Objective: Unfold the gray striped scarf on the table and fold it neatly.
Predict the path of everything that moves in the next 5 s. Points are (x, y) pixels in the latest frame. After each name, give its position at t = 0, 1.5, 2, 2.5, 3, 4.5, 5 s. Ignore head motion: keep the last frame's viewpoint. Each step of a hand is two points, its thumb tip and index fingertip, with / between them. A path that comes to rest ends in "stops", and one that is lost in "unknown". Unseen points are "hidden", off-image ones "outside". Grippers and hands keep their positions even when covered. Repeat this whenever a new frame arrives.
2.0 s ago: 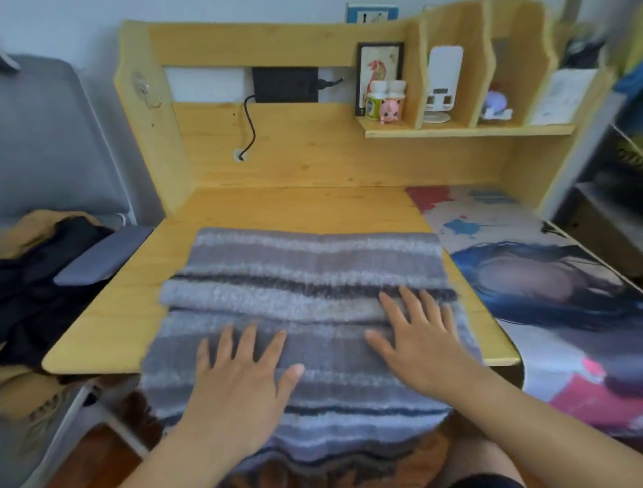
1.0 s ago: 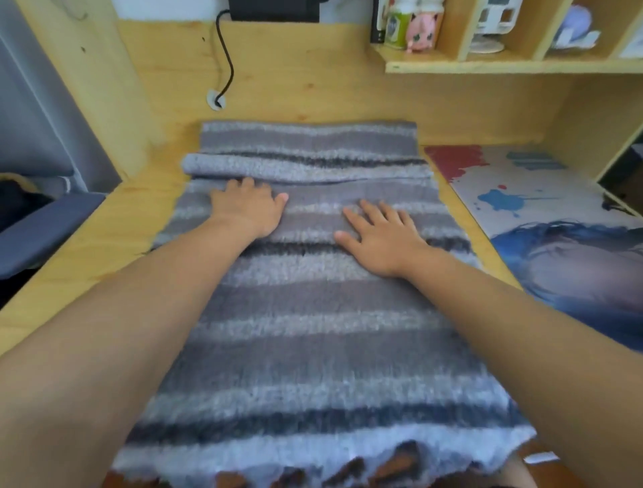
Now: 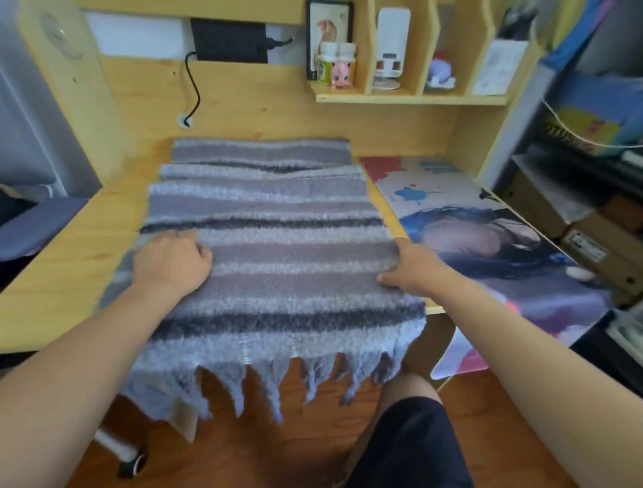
gray striped fringed scarf: (271, 250) (273, 255) (270, 238) (280, 264) (276, 269) (245, 228) (240, 236)
left hand: (202, 241)/(189, 241) (238, 242)/(232, 220) (245, 238)/(243, 214) (204, 252)/(215, 206) (114, 206)/(131, 200) (128, 196)/(129, 201) (142, 246)/(138, 240)
right hand: (375, 276)/(393, 249) (324, 214)/(322, 205) (285, 148)/(280, 144) (289, 238)/(294, 230) (318, 272)/(313, 251) (342, 204)/(337, 197) (343, 211)/(335, 204)

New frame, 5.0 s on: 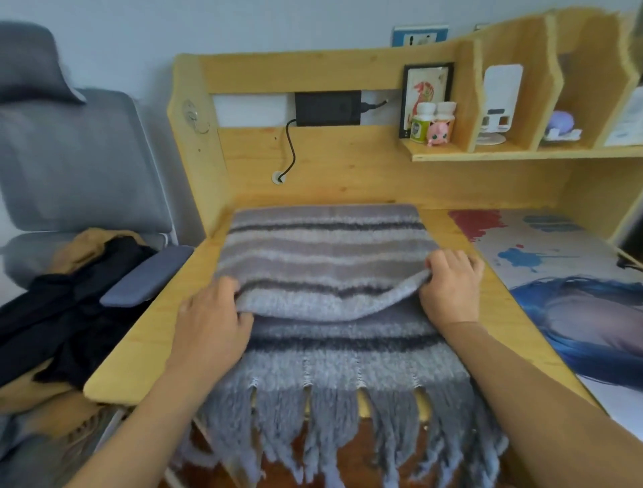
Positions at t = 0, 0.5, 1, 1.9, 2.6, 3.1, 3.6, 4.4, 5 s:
gray striped fringed scarf: (332, 302) (337, 310) (315, 338) (335, 278) (336, 288) (343, 308) (345, 299) (340, 314) (342, 312)
left hand: (240, 307)/(237, 301) (245, 326)/(231, 280) (182, 301)/(206, 293) (312, 300)/(301, 271) (220, 246)/(238, 254) (211, 373)/(215, 368) (331, 325)/(321, 294) (287, 264)/(279, 247) (286, 263)/(281, 260)
right hand: (442, 279)/(435, 273) (473, 333)/(457, 315) (469, 364)/(454, 353) (375, 280)/(382, 261) (474, 239)/(445, 227) (479, 379)/(447, 350) (385, 306)/(397, 281) (344, 249)/(357, 255) (408, 218)/(431, 220)

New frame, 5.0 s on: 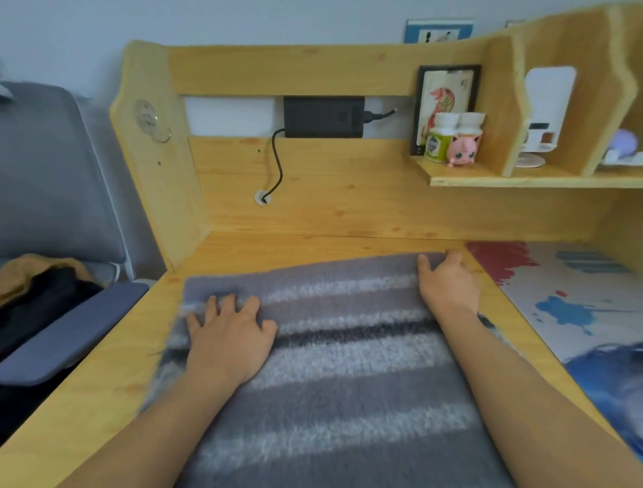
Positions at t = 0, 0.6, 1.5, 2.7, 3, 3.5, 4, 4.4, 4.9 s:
gray striped fringed scarf: (337, 382) (336, 381) (320, 405) (343, 396) (338, 392) (330, 394) (355, 432) (367, 410) (332, 437)
left hand: (264, 316)/(258, 308) (256, 313)/(253, 293) (194, 295)/(190, 280) (314, 285)/(304, 283) (322, 287)/(305, 270) (226, 297)/(199, 275) (330, 401)/(315, 349) (351, 369)/(325, 326) (315, 414)/(322, 360)
right hand: (422, 256)/(450, 257) (438, 276)/(433, 238) (424, 271)/(427, 258) (428, 268)/(429, 254) (352, 281)/(354, 261) (408, 274)/(423, 267) (408, 309)/(413, 285) (495, 331)/(537, 333) (471, 486)/(449, 403)

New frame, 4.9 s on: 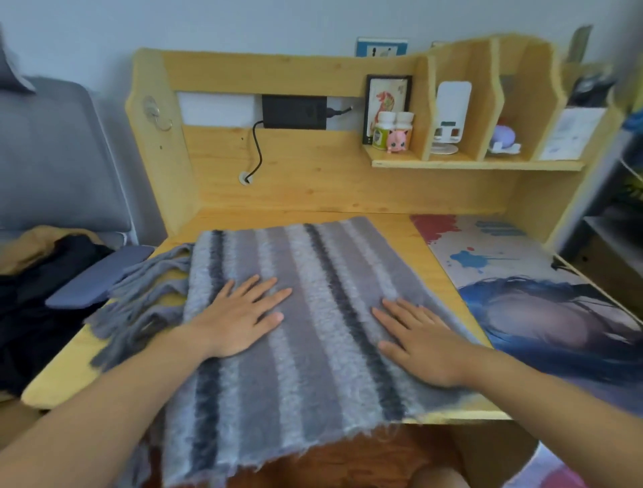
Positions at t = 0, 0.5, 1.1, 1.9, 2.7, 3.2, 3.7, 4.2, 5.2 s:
gray striped fringed scarf: (296, 327) (341, 326) (335, 332) (329, 307) (324, 316) (321, 319) (309, 311) (306, 313) (315, 312)
left hand: (284, 312)/(291, 286) (325, 441)/(319, 365) (169, 458)/(222, 387) (181, 237)/(180, 242) (270, 278)/(263, 263) (295, 272)/(278, 258) (130, 281)/(122, 271) (208, 293)/(202, 286) (287, 273)/(269, 258)
right hand: (377, 343)/(373, 307) (413, 370)/(414, 324) (466, 440)/(412, 372) (472, 265)/(464, 253) (453, 296)/(435, 308) (445, 296)/(445, 253) (371, 278)/(387, 266) (372, 278)/(388, 265) (437, 282)/(430, 293)

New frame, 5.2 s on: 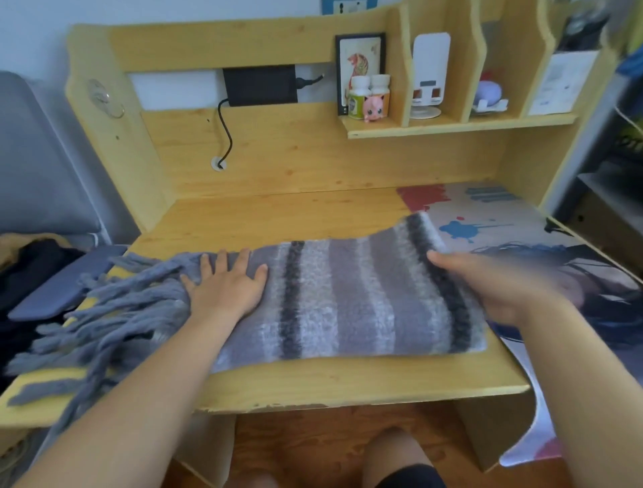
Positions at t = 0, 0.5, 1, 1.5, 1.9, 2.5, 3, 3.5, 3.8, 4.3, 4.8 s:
gray striped fringed scarf: (296, 300) (281, 303) (294, 304) (296, 302) (289, 301) (310, 309) (354, 329) (344, 326) (335, 313) (322, 237) (331, 294)
left hand: (265, 262)/(246, 246) (348, 303)/(332, 271) (267, 272)/(239, 257) (285, 255)/(269, 221) (281, 271)/(264, 252) (345, 274)/(328, 242) (310, 285)/(271, 264) (315, 280)/(302, 288) (295, 280)/(283, 275) (275, 195)/(282, 189) (274, 284)/(299, 279)
right hand: (421, 258)/(417, 270) (441, 290)/(455, 282) (364, 267)/(375, 248) (475, 280)/(491, 273) (412, 282)/(416, 294) (423, 290)/(442, 294) (387, 301)/(390, 294) (390, 302)/(381, 290) (370, 263)/(363, 269) (355, 186)/(347, 174) (388, 243)/(372, 235)

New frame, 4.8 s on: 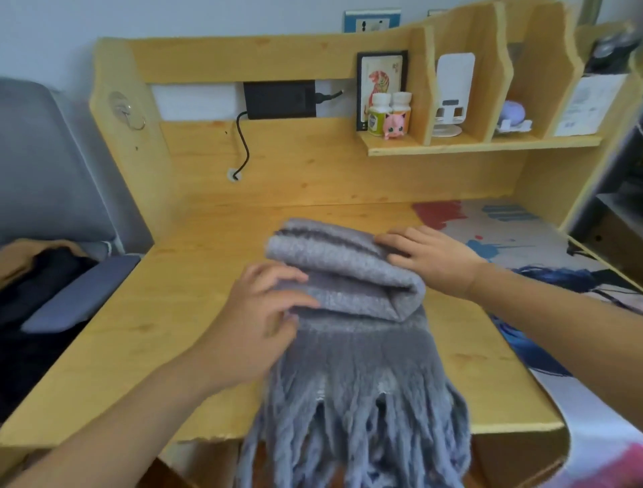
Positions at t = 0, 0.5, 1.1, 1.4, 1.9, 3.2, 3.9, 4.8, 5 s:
gray striped fringed scarf: (352, 317) (365, 338) (378, 348) (377, 357) (375, 343) (355, 334) (359, 344) (539, 428) outside
left hand: (297, 308)/(323, 303) (344, 425)/(349, 362) (354, 419)/(357, 362) (313, 348)/(312, 360) (361, 321)/(358, 289) (400, 318)/(389, 277) (331, 316)/(303, 275) (603, 336)/(524, 179) outside
right hand: (409, 263)/(392, 256) (344, 323)/(319, 257) (400, 350)/(383, 318) (389, 354)/(382, 339) (440, 371)/(428, 343) (416, 280)/(405, 263) (388, 296)/(427, 267) (624, 409)/(547, 332) outside

